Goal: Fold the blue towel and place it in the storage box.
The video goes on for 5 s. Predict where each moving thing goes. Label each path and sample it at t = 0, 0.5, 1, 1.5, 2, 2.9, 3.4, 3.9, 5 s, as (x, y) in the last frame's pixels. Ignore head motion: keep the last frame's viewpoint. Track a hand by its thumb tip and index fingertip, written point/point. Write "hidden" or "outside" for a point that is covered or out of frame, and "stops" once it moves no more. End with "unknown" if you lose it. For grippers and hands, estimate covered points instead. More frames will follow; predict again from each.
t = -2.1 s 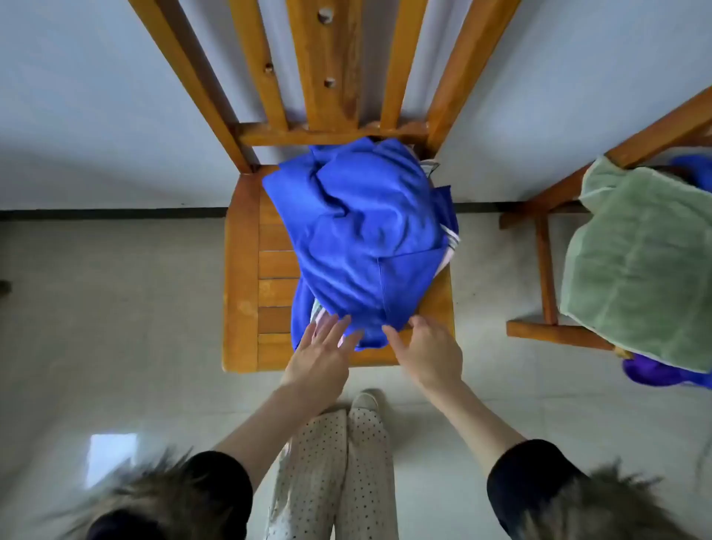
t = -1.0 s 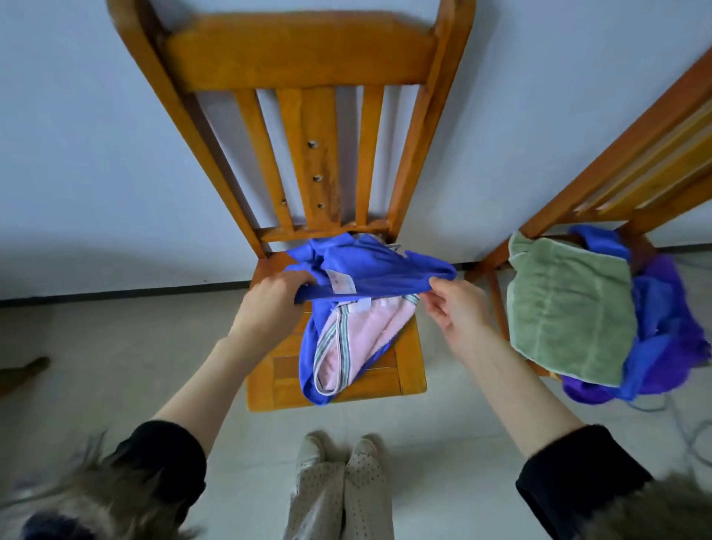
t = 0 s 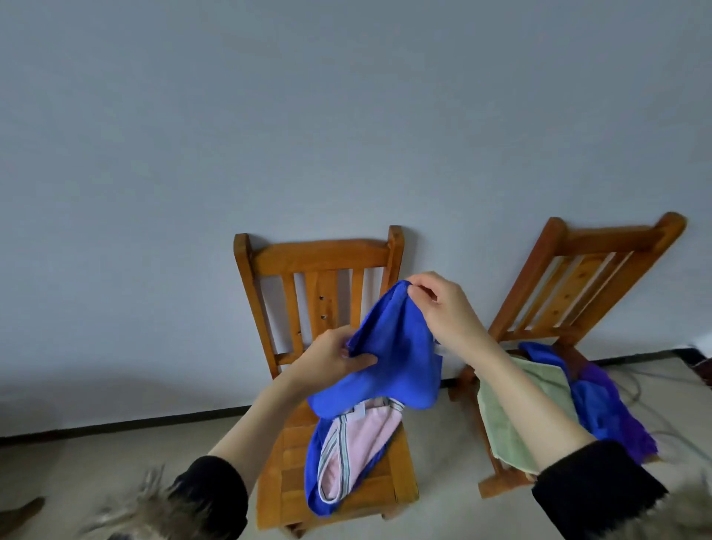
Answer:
blue towel: (389, 356) (361, 378) (345, 315) (341, 341) (286, 360) (151, 425) outside outside outside
left hand: (375, 356)/(368, 355) (356, 275)/(355, 284) (300, 197)/(313, 204) (304, 297)/(311, 249) (276, 243)/(295, 241) outside unknown
right hand: (412, 284)/(396, 283) (403, 313)/(400, 308) (358, 265)/(355, 276) (330, 229)/(337, 260) (328, 257)/(333, 250) (45, 366)/(90, 349) outside outside outside

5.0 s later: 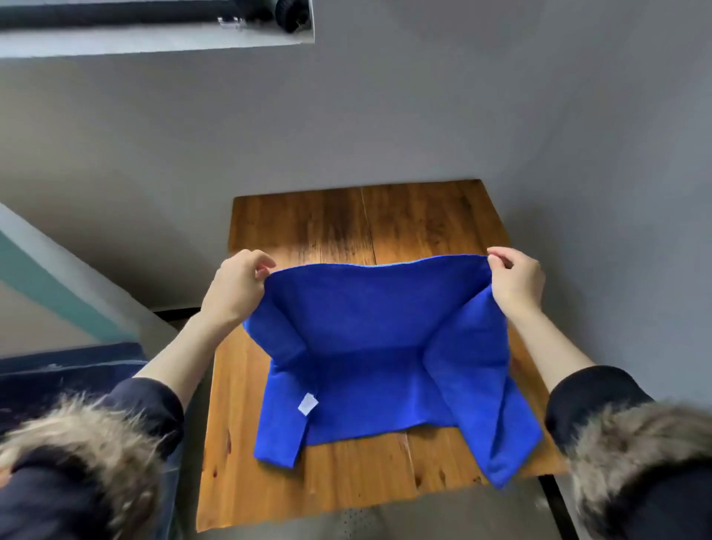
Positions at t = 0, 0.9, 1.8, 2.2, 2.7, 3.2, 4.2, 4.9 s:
blue towel: (384, 356) (376, 349) (347, 348) (341, 350) (361, 343) (371, 330) (419, 347) (491, 304)
left hand: (259, 267)/(272, 266) (244, 312)/(250, 307) (261, 321)/(266, 296) (306, 339)/(314, 318) (374, 358)/(380, 331) (436, 331)/(445, 325) (433, 262)/(430, 263) (499, 171)/(507, 171)
right hand: (496, 255)/(489, 250) (321, 346)/(337, 314) (289, 317)/(316, 287) (363, 354)/(374, 325) (453, 374)/(455, 368) (476, 362)/(479, 356) (582, 375)/(566, 370) outside

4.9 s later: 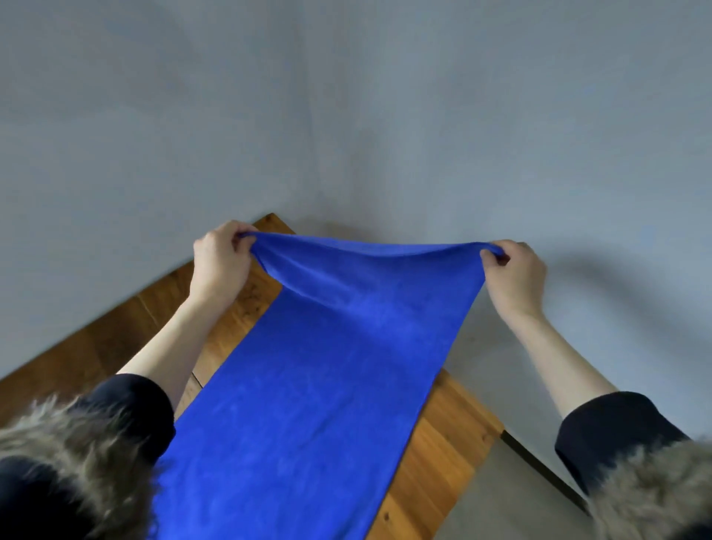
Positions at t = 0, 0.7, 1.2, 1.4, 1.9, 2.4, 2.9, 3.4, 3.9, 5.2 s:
blue towel: (317, 384) outside (239, 526) (244, 510) (252, 500) (249, 500) outside outside outside outside
left hand: (244, 237)/(254, 230) (47, 444)/(68, 431) outside/(90, 539) outside/(103, 530) (114, 539)/(112, 510) outside (84, 531)/(92, 522) outside outside unknown
right hand: (490, 251)/(484, 250) (373, 528)/(354, 535) outside outside outside outside outside outside outside unknown

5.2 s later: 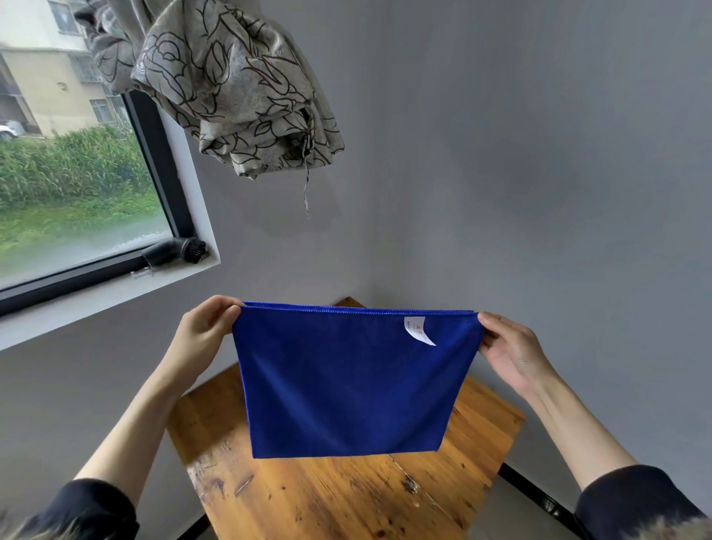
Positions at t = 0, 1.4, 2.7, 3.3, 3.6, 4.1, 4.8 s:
blue towel: (350, 381) (341, 371) (357, 520) (357, 505) stops
left hand: (237, 308)/(249, 312) (242, 317)/(250, 320) (253, 538)/outside (268, 462)/(274, 464) (274, 461)/(277, 463) (354, 497)/(349, 471) (317, 501)/(311, 475)
right hand: (477, 316)/(474, 315) (429, 311)/(424, 312) (462, 509)/(455, 506) (430, 442)/(424, 440) (426, 445)/(420, 444) (371, 501)/(376, 471) (399, 472)/(404, 448)

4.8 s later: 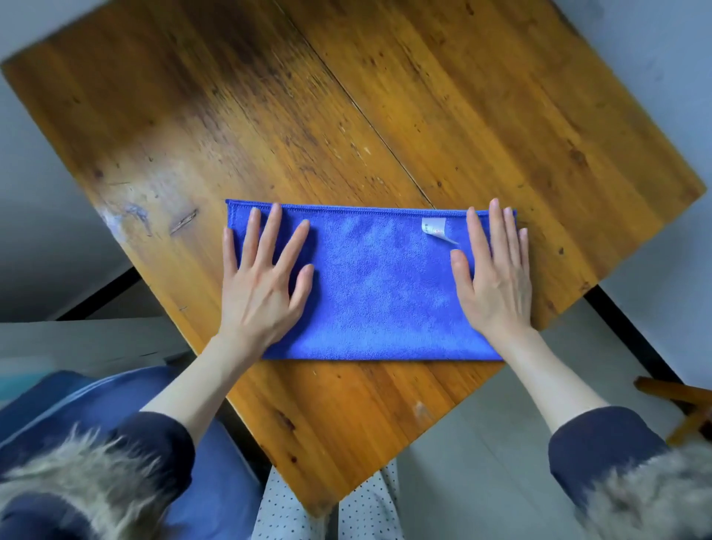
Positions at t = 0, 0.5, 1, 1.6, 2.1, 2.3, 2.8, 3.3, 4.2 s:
blue towel: (376, 284) (376, 284) (376, 284) (306, 238) (307, 243) (351, 216) (371, 235) (380, 236) (381, 237)
left hand: (307, 266)/(299, 225) (279, 328)/(276, 288) (225, 337)/(191, 310) (158, 290)/(162, 305) (172, 215)/(157, 231) (354, 224)/(346, 217) (415, 301)/(412, 294) (382, 286)/(377, 248) (338, 297)/(348, 269)
right hand: (455, 248)/(472, 211) (389, 339)/(402, 296) (323, 366)/(332, 320) (278, 318)/(282, 269) (353, 289)/(348, 260) (427, 288)/(411, 270) (440, 231)/(426, 250) (437, 227)/(443, 228) (442, 265)/(447, 241)

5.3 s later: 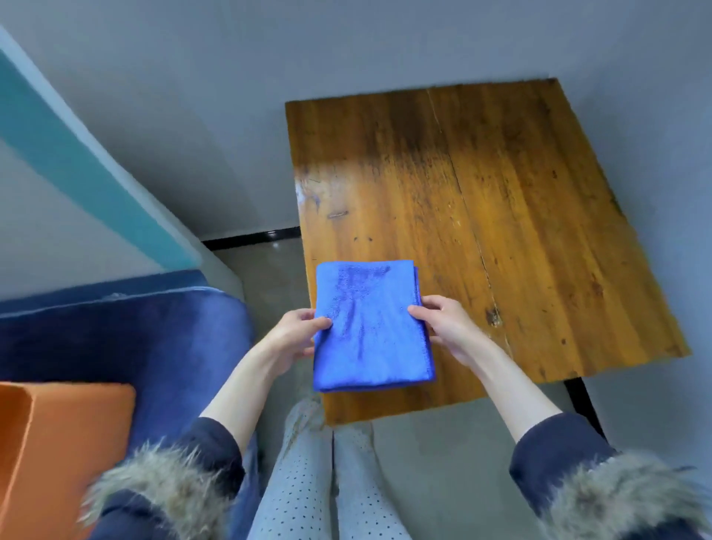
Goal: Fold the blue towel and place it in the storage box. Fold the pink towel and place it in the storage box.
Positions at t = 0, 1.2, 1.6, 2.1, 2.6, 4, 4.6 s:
blue towel: (370, 325) outside (11, 529) (9, 535) (27, 532) hidden hidden
left hand: (330, 323)/(335, 318) outside outside outside outside outside unknown
right hand: (408, 308)/(406, 302) outside (10, 490)/(3, 492) (25, 488)/(20, 465) (68, 499)/(11, 508) outside unknown

